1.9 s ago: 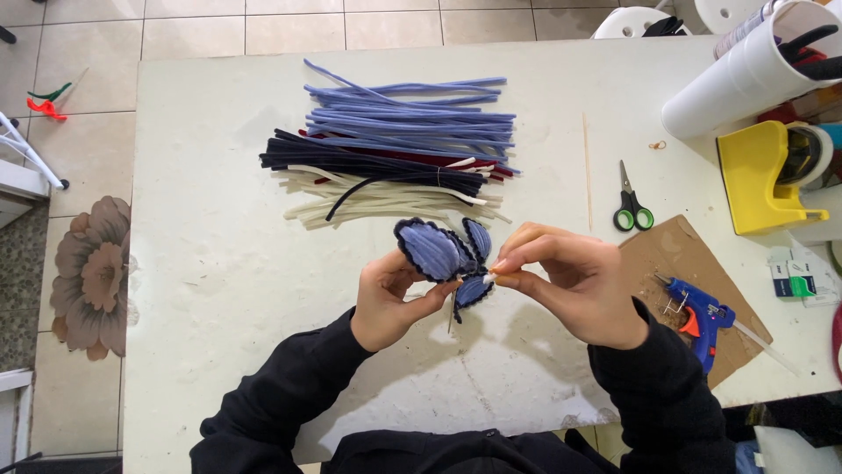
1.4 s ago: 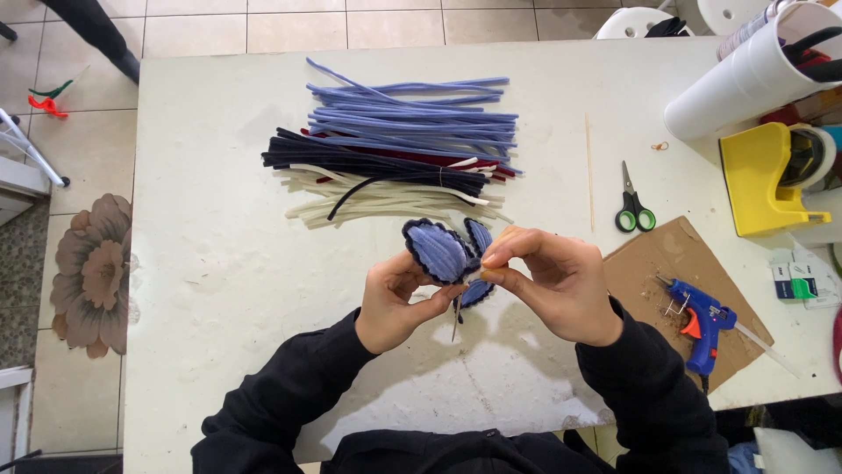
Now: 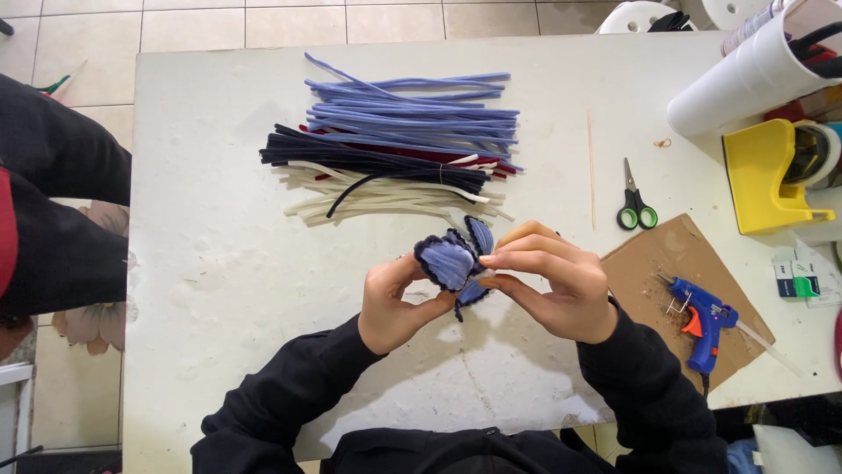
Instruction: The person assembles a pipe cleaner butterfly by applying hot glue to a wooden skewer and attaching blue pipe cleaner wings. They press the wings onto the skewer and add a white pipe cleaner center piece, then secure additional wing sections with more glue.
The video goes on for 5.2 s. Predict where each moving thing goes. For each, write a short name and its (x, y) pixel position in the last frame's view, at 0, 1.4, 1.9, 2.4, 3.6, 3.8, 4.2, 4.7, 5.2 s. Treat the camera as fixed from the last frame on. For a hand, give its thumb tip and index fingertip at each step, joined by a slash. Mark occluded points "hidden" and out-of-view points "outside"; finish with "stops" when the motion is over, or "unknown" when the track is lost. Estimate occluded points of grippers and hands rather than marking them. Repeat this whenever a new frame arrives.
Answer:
blue pipe cleaner wing with wooden skewer: (445, 262) (368, 224) (394, 231) (446, 248) (450, 247) (450, 247) (447, 247) (441, 247) (447, 236)
small white center piece: (484, 274) (418, 225) (440, 244) hidden hidden hidden hidden hidden hidden
short thin white stick piece: hidden hidden (453, 397) (507, 292) hidden hidden (469, 278) hidden hidden
left hand: (458, 288)/(453, 268) (406, 249)/(390, 239) (425, 264)/(417, 244) (462, 287)/(461, 263) (461, 293)/(454, 279) (460, 293)/(461, 269) (458, 291)/(462, 258) (454, 289)/(459, 260) (457, 291)/(465, 265)
right hand: (483, 275)/(484, 263) (424, 302)/(425, 290) (461, 401)/(459, 395) (549, 301)/(527, 291) (510, 269)/(474, 269) (508, 269)/(471, 265) (483, 293)/(485, 278) (460, 293)/(464, 274) (493, 294)/(461, 266)

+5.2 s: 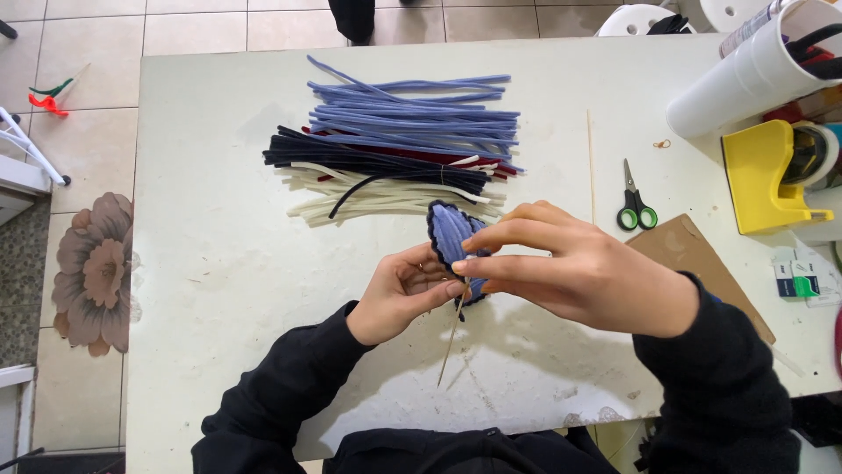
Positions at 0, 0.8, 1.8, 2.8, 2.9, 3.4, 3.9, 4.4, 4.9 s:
right hand: (494, 292)/(463, 264) (486, 278)/(474, 274) (481, 288)/(466, 284) (478, 283)/(475, 289) (476, 284)/(464, 265) (482, 271)/(476, 251) (473, 282)/(461, 260) (496, 281)/(467, 273) (481, 277)/(474, 263)

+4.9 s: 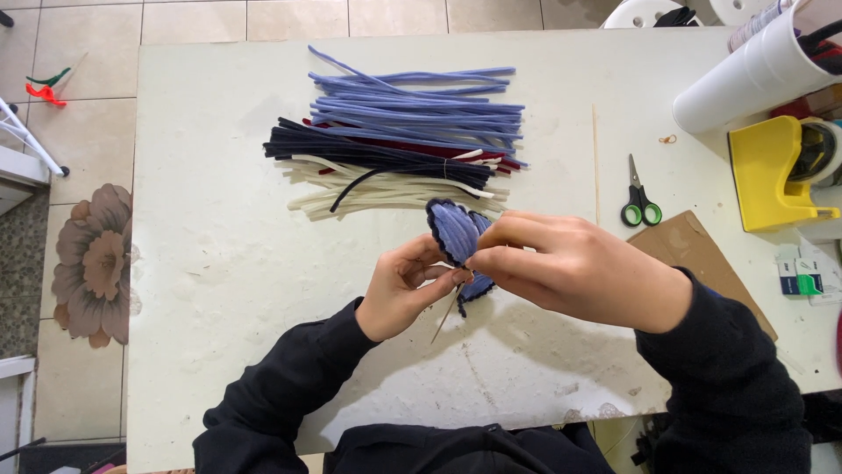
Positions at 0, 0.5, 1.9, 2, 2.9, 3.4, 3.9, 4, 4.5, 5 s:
blue pipe cleaner wing with wooden skewer: (453, 232) (447, 233) (454, 240) (453, 239) (422, 235) (416, 227) (415, 219) (416, 217) (452, 227) (458, 228)
blue hot glue gun: hidden hidden hidden hidden (707, 310) (709, 308) (745, 319) (766, 328) (610, 266) (563, 254)
small white center piece: hidden hidden hidden hidden (462, 242) (457, 235) (454, 229) (455, 228) (476, 239) (481, 240)
left hand: (459, 276)/(466, 251) (458, 274)/(465, 247) (460, 285)/(470, 251) (459, 283)/(468, 250) (445, 265)/(440, 242) (440, 261)/(435, 245) (440, 259)/(438, 236) (440, 258)/(438, 238) (466, 269)/(464, 264) (472, 268)/(474, 253)
right hand: (486, 273)/(478, 260) (485, 285)/(468, 255) (497, 285)/(484, 273) (492, 283)/(484, 270) (772, 335)/(774, 317) (677, 327)/(715, 351) (719, 333)/(729, 342) (736, 343)/(751, 354) (591, 289)/(625, 273) (551, 277)/(583, 266)

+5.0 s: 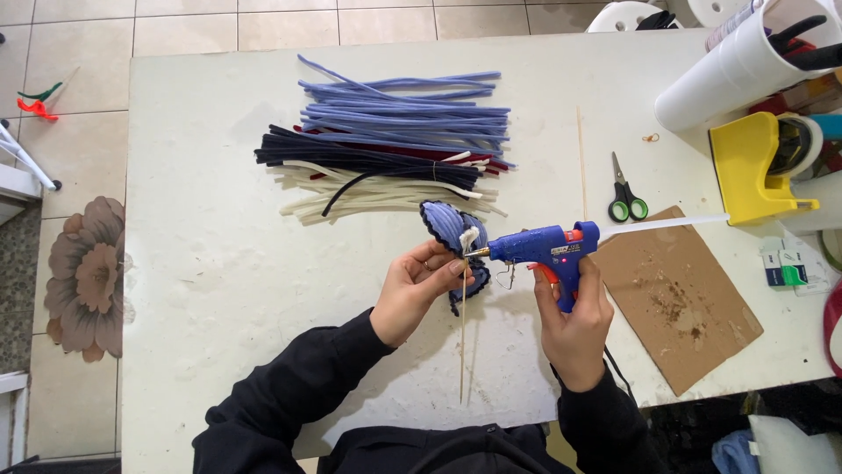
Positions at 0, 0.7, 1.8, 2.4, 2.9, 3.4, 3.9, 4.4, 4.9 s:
blue pipe cleaner wing with wooden skewer: (446, 228) (446, 228) (446, 231) (448, 231) (448, 233) (446, 231) (451, 234) (435, 223) (418, 215)
blue hot glue gun: (550, 250) (557, 250) (551, 250) (560, 252) (551, 253) (556, 254) (550, 251) (629, 253) (740, 312)
small white center piece: (468, 238) (468, 238) (467, 243) (469, 243) (469, 244) (466, 241) (469, 244) (464, 233) (454, 225)
left hand: (460, 266)/(462, 252) (459, 267)/(461, 251) (457, 271)/(466, 259) (459, 273)/(470, 258) (459, 273)/(471, 256) (457, 270)/(467, 257) (459, 274)/(473, 258) (450, 263)/(446, 255) (437, 260)/(431, 243)
right hand: (538, 273)/(569, 261) (543, 273)/(574, 262) (539, 279)/(567, 262) (545, 278)/(575, 263) (539, 278)/(567, 268) (545, 279)/(574, 270) (538, 277)/(571, 261) (611, 278)/(631, 269) (718, 316)/(740, 340)

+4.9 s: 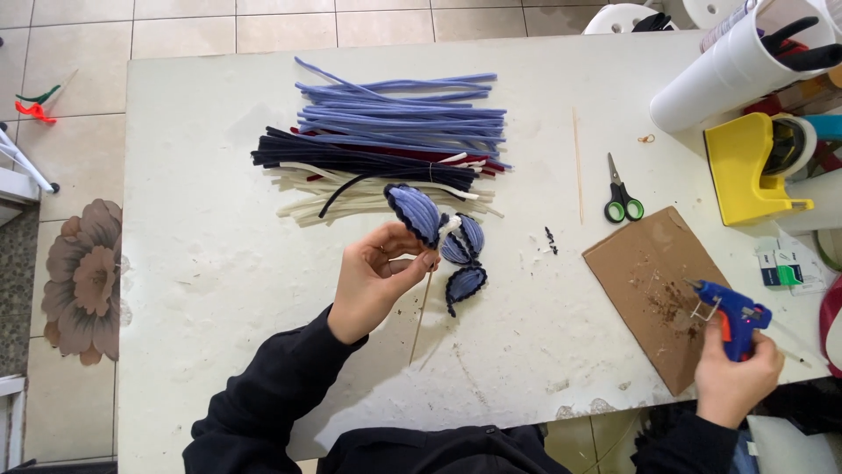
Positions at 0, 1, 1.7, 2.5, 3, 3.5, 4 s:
blue pipe cleaner wing with wooden skewer: (414, 215) (415, 228) (449, 253) (453, 234) (441, 220) (421, 210) (423, 219)
blue pipe cleaner wing with dark edge: (466, 283) (462, 289) (664, 260) (513, 196) (517, 186) (489, 322) (490, 331)
blue hot glue gun: (735, 312) (700, 316) stops
small white center piece: (450, 225) (454, 241) (486, 268) (484, 259) (473, 245) (460, 218) (461, 226)
left hand: (433, 260)/(427, 243) (437, 270)/(432, 245) (459, 292)/(463, 268) (464, 276)/(466, 259) (452, 261)/(458, 249) (448, 249)/(452, 234) (441, 258)/(444, 255)
right hand: (714, 316)/(737, 340) (449, 284)/(473, 278) (560, 280)/(564, 239) (456, 239)/(475, 241) (456, 207)/(451, 203) (453, 296)/(464, 279) (459, 289)/(464, 277)

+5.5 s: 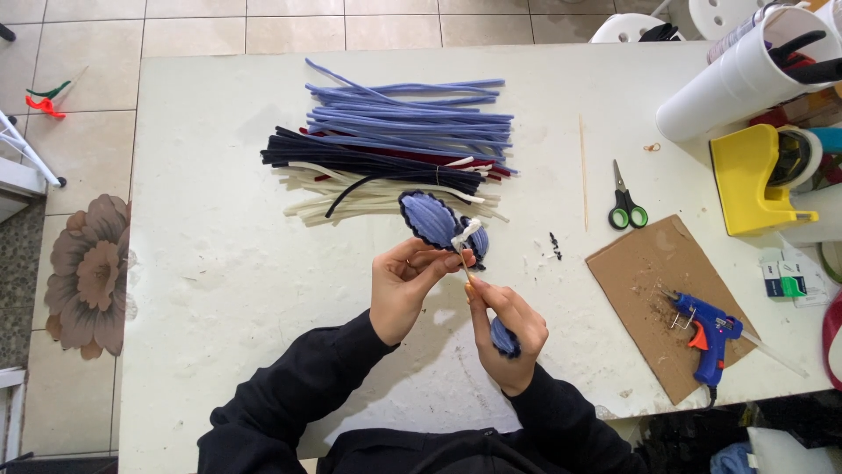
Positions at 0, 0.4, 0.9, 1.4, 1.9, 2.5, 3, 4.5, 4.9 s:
blue pipe cleaner wing with wooden skewer: (430, 220) (430, 221) (428, 221) (434, 222) (441, 226) (444, 229) (446, 233) (435, 236) (432, 231)
blue pipe cleaner wing with dark edge: (504, 337) (502, 338) (542, 240) (525, 228) (524, 227) (528, 233) (529, 234) (603, 184) (588, 213)
left hand: (454, 261)/(451, 264) (452, 260)/(453, 259) (452, 264)/(446, 248) (450, 264)/(449, 249) (451, 269)/(453, 255) (457, 272)/(456, 258) (460, 276)/(459, 262) (450, 275)/(454, 259) (448, 272)/(451, 260)
right hand: (471, 291)/(472, 281) (471, 292)/(471, 280) (478, 239)/(478, 213) (458, 242)/(462, 231) (461, 244)/(465, 231) (463, 247)/(459, 243) (470, 246)/(465, 252) (531, 203)/(548, 165) (600, 253)/(565, 187)

